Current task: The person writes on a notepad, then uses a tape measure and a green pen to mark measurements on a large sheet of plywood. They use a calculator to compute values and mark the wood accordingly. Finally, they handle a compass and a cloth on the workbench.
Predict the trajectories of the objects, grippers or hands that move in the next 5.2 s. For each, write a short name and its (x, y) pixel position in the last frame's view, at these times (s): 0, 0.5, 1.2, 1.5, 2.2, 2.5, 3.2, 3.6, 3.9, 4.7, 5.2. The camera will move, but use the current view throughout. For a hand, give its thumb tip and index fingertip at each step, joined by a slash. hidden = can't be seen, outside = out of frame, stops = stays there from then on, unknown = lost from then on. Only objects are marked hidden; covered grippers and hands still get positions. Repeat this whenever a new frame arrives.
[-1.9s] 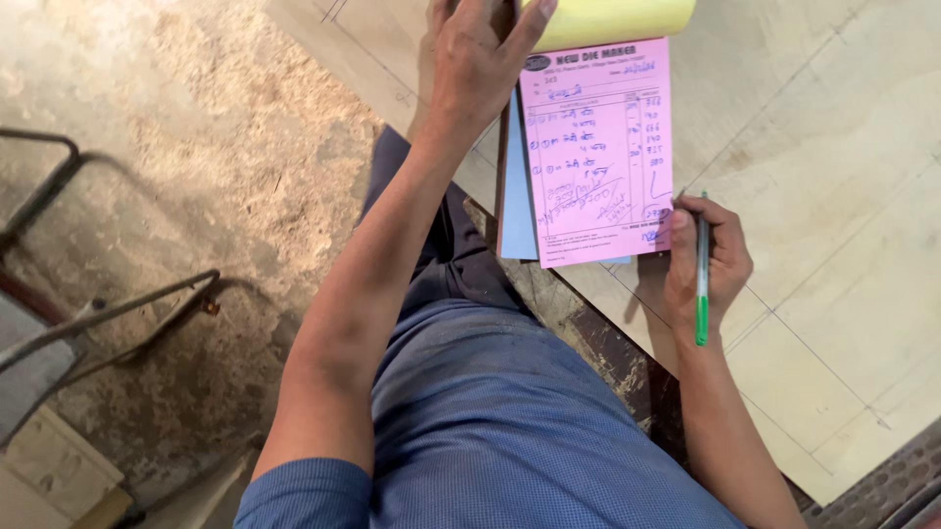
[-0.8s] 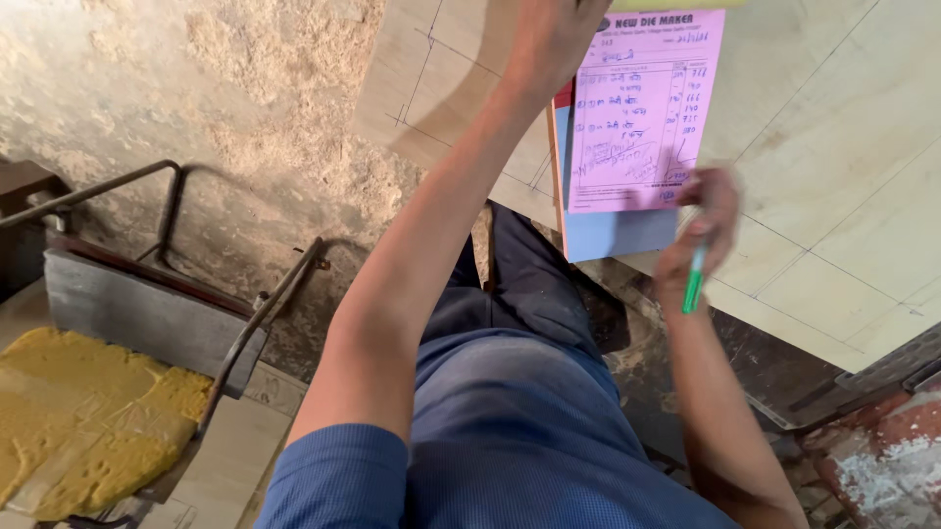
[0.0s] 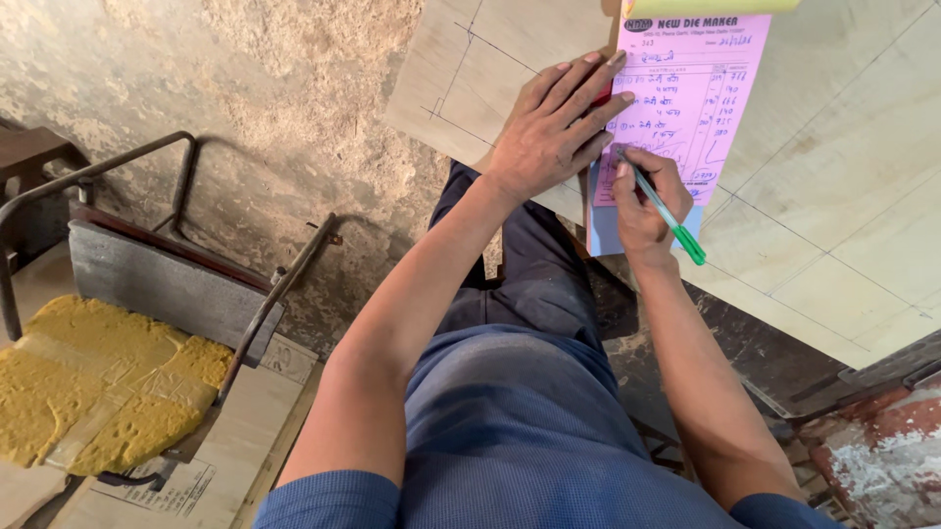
red-topped receipt book with pink and yellow pages: (682, 106) (682, 106) (682, 106) (677, 103) (689, 177) (670, 171) (564, 186) (542, 168) (591, 186) (512, 183) outside
red-topped pale blue notepad: (606, 229) (606, 229) (606, 229) (606, 229) (606, 229) (606, 229) (606, 229) (674, 163) (688, 169) (508, 26) outside
pen with green cap: (663, 210) (668, 212) (676, 223) (739, 248) (780, 250) (748, 221) (665, 253) (690, 250) (698, 229) (639, 202) (62, 188)
left hand: (615, 131)/(637, 84) (613, 130)/(642, 86) (618, 131)/(642, 87) outside (608, 193)/(642, 163) (617, 68)/(629, 32) (479, 199)/(489, 171) (511, 166)/(494, 158) (563, 178)/(559, 161) (457, 147)/(471, 133) outside
right hand: (624, 166)/(632, 157) (621, 167)/(629, 164) (628, 172)/(633, 169) (743, 186)/(740, 168) (764, 193)/(718, 188) (714, 192)/(712, 168) (621, 220)/(603, 195) (695, 199)/(685, 171) (696, 199)/(732, 174) (585, 143)/(574, 143) (27, 231)/(42, 193)

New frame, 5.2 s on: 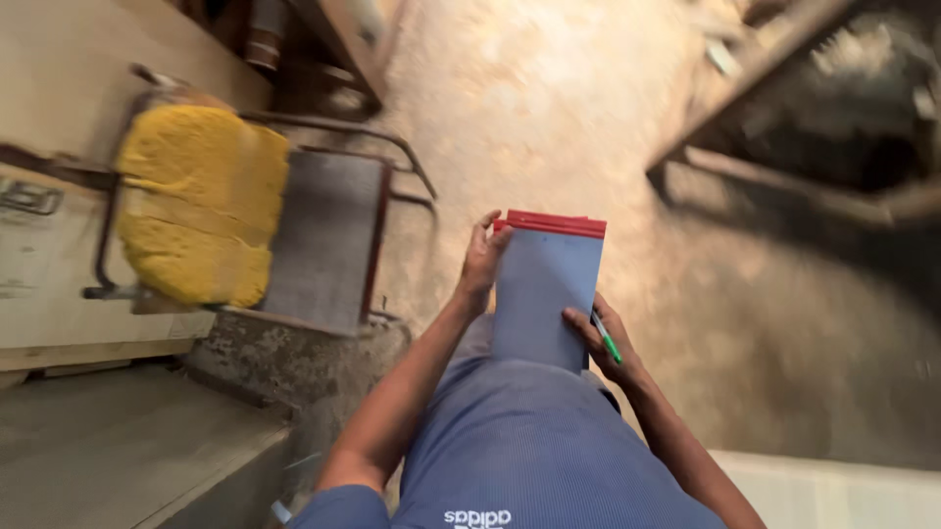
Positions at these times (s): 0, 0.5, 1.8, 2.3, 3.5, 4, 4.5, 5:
red-topped receipt book with pink and yellow pages: (547, 294) (457, 40) hidden hidden hidden hidden hidden hidden
pen with green cap: (606, 336) (541, 81) hidden hidden outside (320, 268) outside outside
yellow tape measure: hidden hidden outside outside outside (485, 237) outside outside
left hand: (508, 237)/(508, 226) outside/(412, 12) outside outside outside (554, 175)/(551, 174) (833, 502)/(813, 490) outside
right hand: (567, 314)/(566, 297) (498, 77)/(499, 78) outside outside outside (365, 271)/(371, 288) unknown

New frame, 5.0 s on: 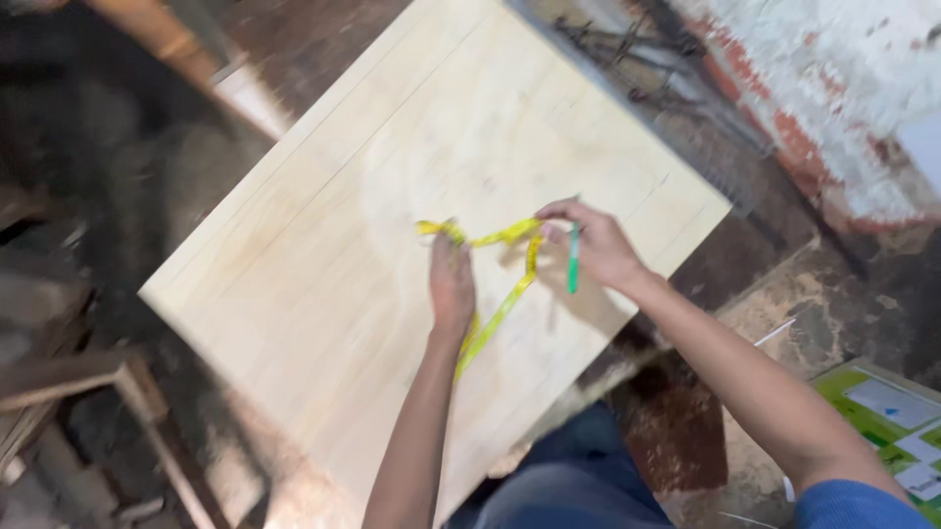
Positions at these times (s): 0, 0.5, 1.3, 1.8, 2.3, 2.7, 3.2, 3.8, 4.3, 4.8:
pen with green cap: (573, 256) outside (583, 107) (432, 406) outside outside outside outside outside outside
yellow tape measure: (512, 250) (527, 197) (514, 221) (430, 359) stops
left hand: (469, 247)/(458, 225) (492, 217)/(478, 214) (490, 203)/(479, 200) (462, 442)/(440, 409) outside outside outside outside outside outside
right hand: (542, 229)/(539, 216) outside (571, 68)/(576, 57) (389, 412)/(390, 405) outside outside outside outside outside outside

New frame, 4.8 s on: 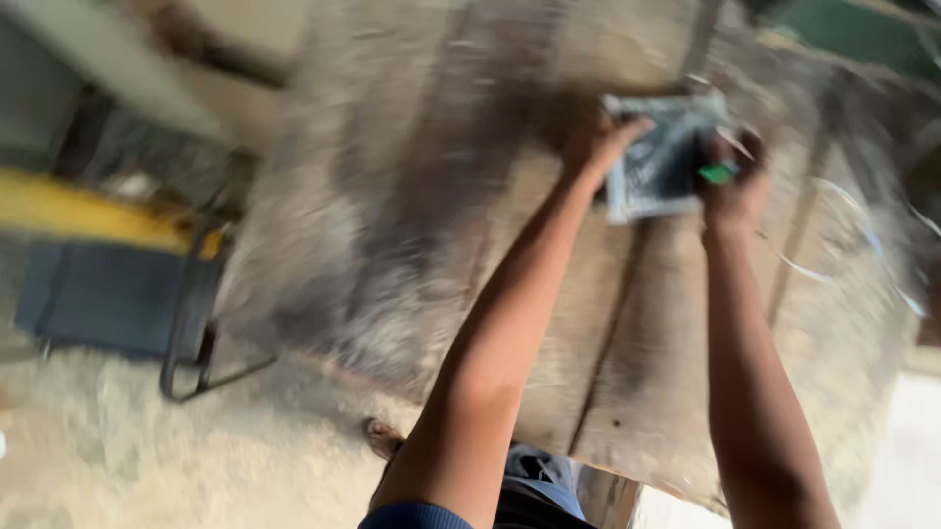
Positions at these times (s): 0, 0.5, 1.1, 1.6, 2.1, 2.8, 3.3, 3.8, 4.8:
pen with green cap: (720, 170) (252, 460) outside outside outside outside outside outside outside
plastic-wrapped calculator: (665, 154) (73, 517) outside outside outside outside stops
left hand: (655, 126)/(623, 131) (120, 458)/(150, 433) outside outside outside outside outside outside outside
right hand: (704, 140)/(733, 131) (234, 451)/(212, 437) outside outside outside outside outside outside outside

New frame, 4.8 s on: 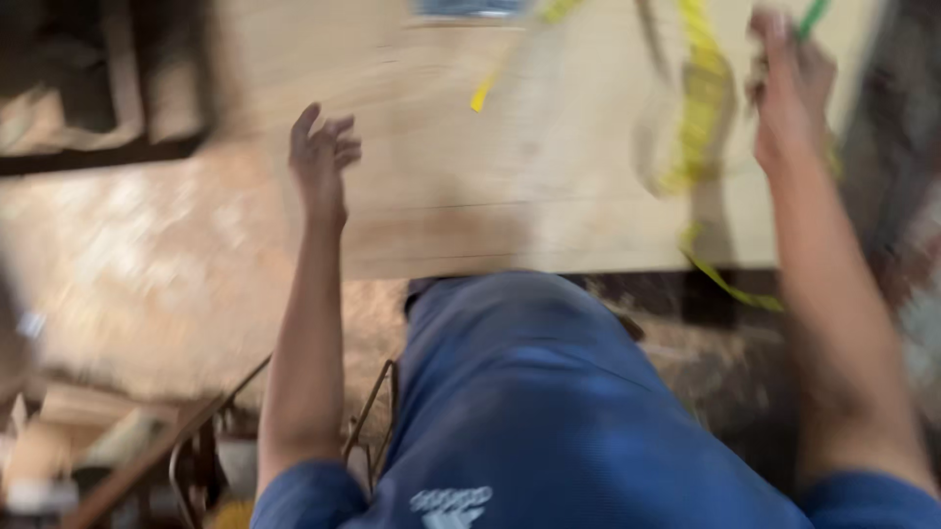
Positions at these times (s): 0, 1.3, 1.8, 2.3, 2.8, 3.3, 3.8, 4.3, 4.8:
pen with green cap: (809, 21) (547, 198) (622, 183) (675, 188) (726, 164) (756, 169) (827, 132) (823, 135) (628, 43)
yellow tape measure: (698, 125) (698, 155) (690, 212) (634, 196) (634, 181) (695, 179) (714, 165) (705, 169) (781, 151)
left hand: (329, 129)/(316, 109) (409, 193)/(411, 193) (362, 186)/(358, 174) (325, 190)/(329, 193) (306, 188)/(307, 188) (313, 188)/(304, 187) (306, 192)/(301, 189) (303, 194)/(299, 192) (315, 185)/(317, 183)
right hand: (785, 49)/(783, 41) (535, 217)/(542, 220) (625, 207)/(630, 201) (662, 204)/(668, 199) (694, 182)/(708, 192) (750, 184)/(763, 167) (822, 158)/(841, 155) (815, 154)/(842, 143) (628, 49)/(616, 15)

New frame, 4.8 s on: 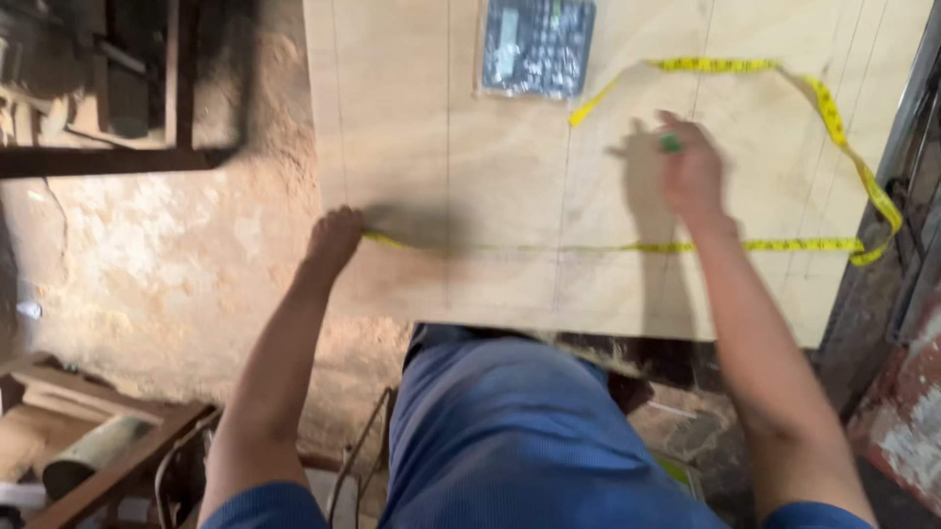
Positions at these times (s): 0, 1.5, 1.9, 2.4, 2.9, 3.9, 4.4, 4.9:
pen with green cap: (669, 143) (522, 127) (503, 130) (474, 140) (501, 138) (582, 319) (580, 300) (629, 292)
yellow tape measure: (794, 245) (707, 230) (698, 230) (699, 229) (702, 231) (674, 303) (659, 326) (646, 260)
plastic-wrapped calculator: (537, 47) (496, 66) stops
left hand: (353, 226)/(355, 224) (357, 238)/(353, 232) (360, 239)/(355, 232) (359, 240)/(354, 232) (368, 234)/(365, 231) outside unknown
right hand: (668, 147)/(660, 118) (544, 121)/(523, 76) (518, 136)/(507, 91) (500, 145)/(482, 106) (524, 149)/(519, 114) (576, 309)/(590, 283) (578, 300)/(595, 290) (632, 281)/(639, 265)

